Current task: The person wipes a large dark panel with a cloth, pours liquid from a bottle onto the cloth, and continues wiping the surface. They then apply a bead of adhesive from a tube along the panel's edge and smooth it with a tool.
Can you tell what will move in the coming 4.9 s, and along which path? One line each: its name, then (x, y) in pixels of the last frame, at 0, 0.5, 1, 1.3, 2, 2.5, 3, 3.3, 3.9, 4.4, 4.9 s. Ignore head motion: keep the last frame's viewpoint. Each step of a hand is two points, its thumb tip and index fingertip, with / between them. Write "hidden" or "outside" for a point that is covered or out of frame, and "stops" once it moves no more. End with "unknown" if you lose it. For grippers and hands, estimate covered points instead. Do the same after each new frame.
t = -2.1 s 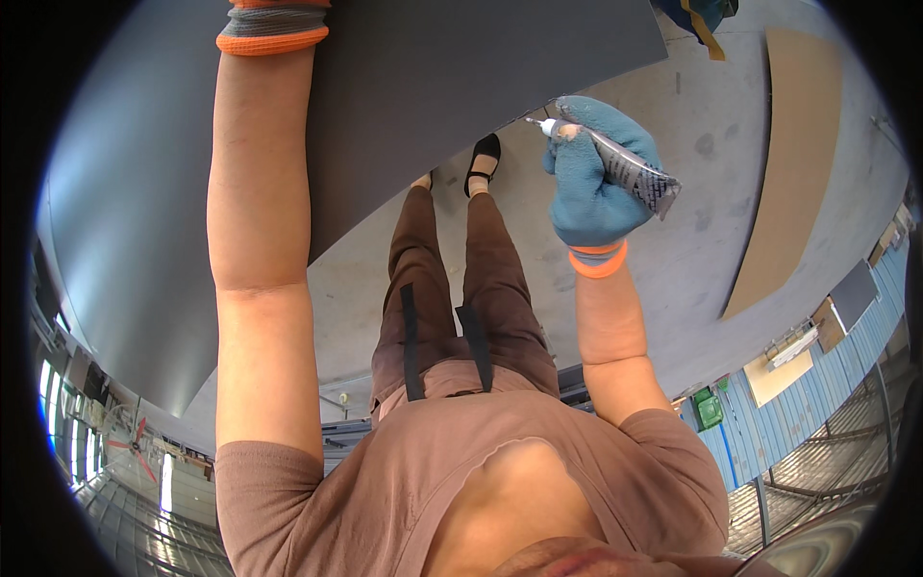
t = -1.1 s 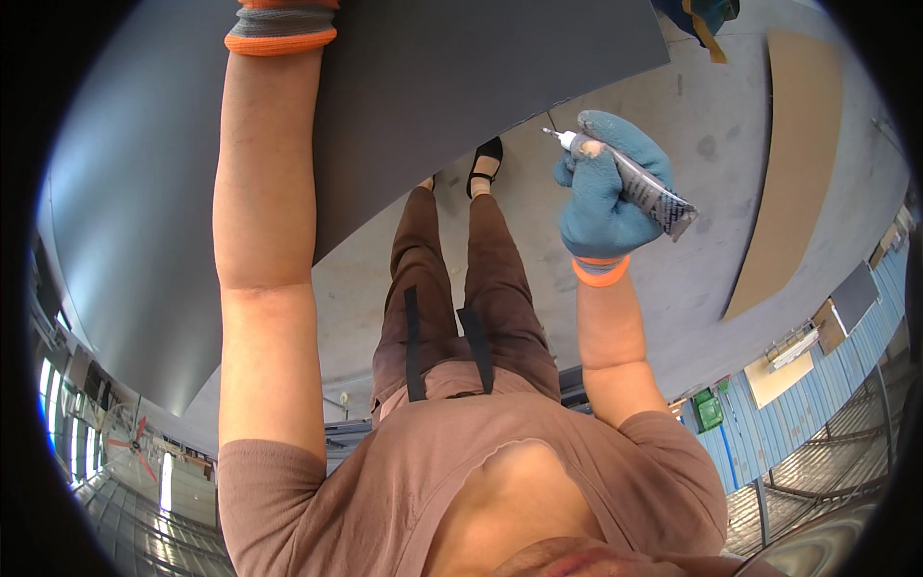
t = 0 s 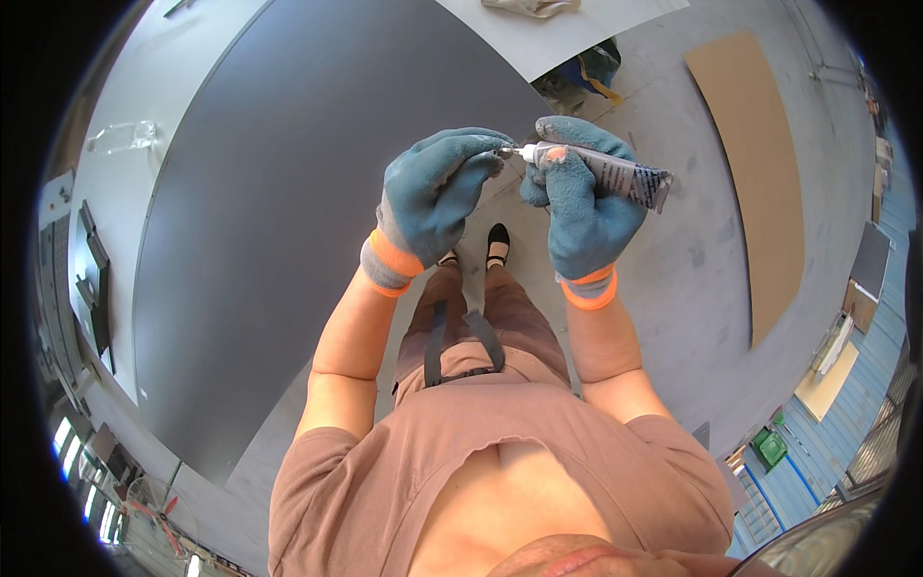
silver adhesive tube: (603, 170) (584, 168) (552, 81) outside hidden hidden hidden hidden hidden hidden hidden
small white scraper: hidden hidden hidden hidden hidden hidden (529, 104) (508, 165) stops
left hand: (476, 160)/(501, 146) (466, 173)/(491, 160) (474, 103)/(489, 91) (423, 37)/(398, 24) (393, 33)/(364, 27) (389, 27)/(358, 24) (388, 24)/(359, 20) (384, 23)/(357, 21) (390, 21)/(361, 19) (396, 17)/(367, 14) (394, 17)/(366, 13)
right hand: (548, 147)/(550, 124) (531, 152)/(526, 136) (511, 78)/(502, 75) outside outside outside (551, 128)/(537, 95) (521, 183)/(515, 154) stops

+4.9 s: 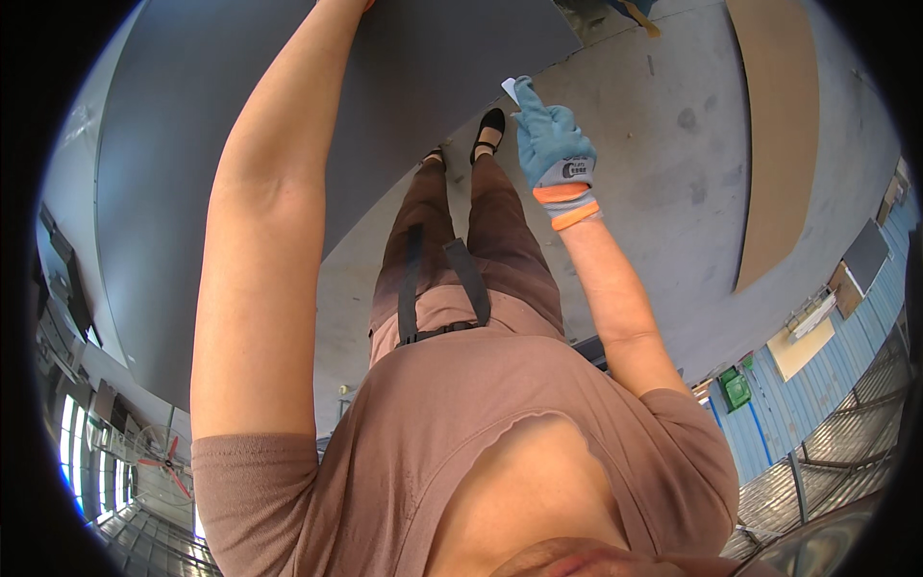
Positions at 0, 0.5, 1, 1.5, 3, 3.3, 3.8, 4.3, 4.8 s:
small white scraper: (512, 91) (443, 200) (503, 159) (520, 146) (508, 135) (499, 119) (487, 142) (502, 118) (485, 140)
right hand: (518, 121)/(519, 83) (474, 207)/(455, 185) (512, 172)/(496, 150) (535, 146)/(509, 126) (512, 153)/(515, 130) (505, 143)/(511, 116) (500, 161)/(497, 134) (517, 142)/(516, 115) (495, 159)/(496, 132)

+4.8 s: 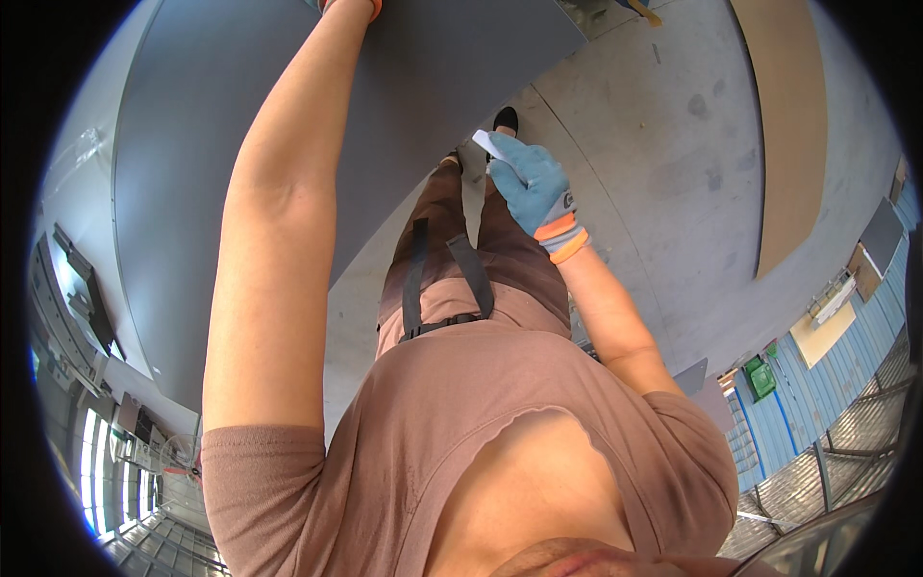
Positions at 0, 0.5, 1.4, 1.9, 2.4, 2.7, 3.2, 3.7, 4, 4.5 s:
small white scraper: (486, 144) (519, 108) (520, 106) (521, 102) (505, 121) (516, 111) (516, 106) (459, 164) (535, 95) (470, 154)
right hand: (497, 163)/(496, 136) (525, 132)/(530, 105) (521, 125)/(526, 101) (528, 126)/(533, 100) (519, 141)/(516, 115) (520, 135)/(527, 109) (525, 130)/(527, 103) (484, 181)/(474, 157) (542, 120)/(545, 95) (493, 171)/(484, 144)

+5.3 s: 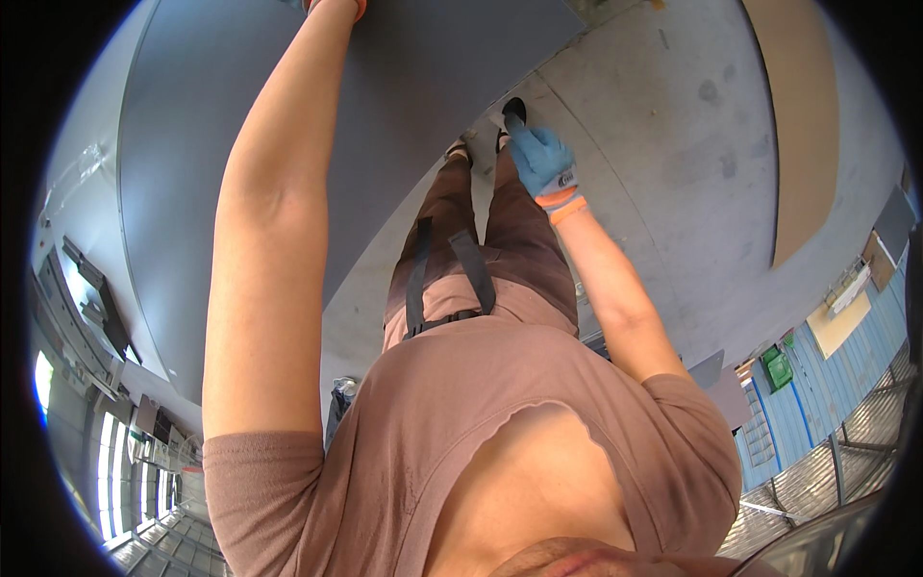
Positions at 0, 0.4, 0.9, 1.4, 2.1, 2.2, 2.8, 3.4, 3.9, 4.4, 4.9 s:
small white scraper: (499, 121) (502, 115) (506, 120) (506, 114) (503, 110) (503, 110) (519, 98) (519, 94) (521, 88) (528, 85) (537, 90)
right hand: (515, 142)/(508, 116) (516, 139)/(514, 111) (516, 143)/(514, 117) (523, 138)/(518, 109) (515, 138)/(517, 108) (514, 137)/(515, 107) (531, 123)/(532, 95) (533, 120)/(533, 92) (534, 115)/(535, 86) (540, 113)/(541, 84) (546, 112)/(547, 84)

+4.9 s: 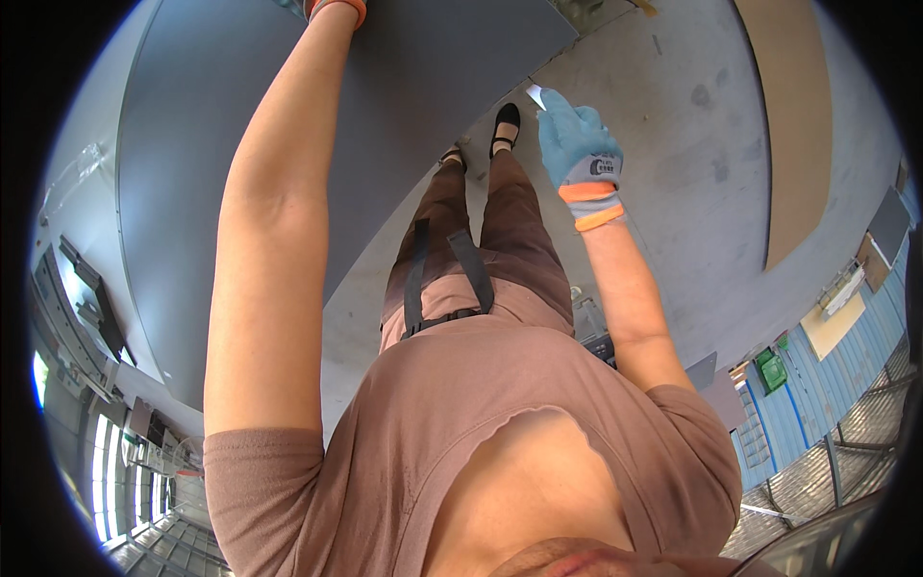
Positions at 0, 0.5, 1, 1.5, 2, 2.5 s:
small white scraper: (535, 97) (537, 97) (532, 89) (572, 102) (599, 31) (521, 104)
right hand: (544, 118)/(545, 91) (545, 118)/(546, 90) (544, 117)/(545, 87) (569, 123)/(561, 104) (610, 53)/(581, 37) (532, 123)/(530, 94)

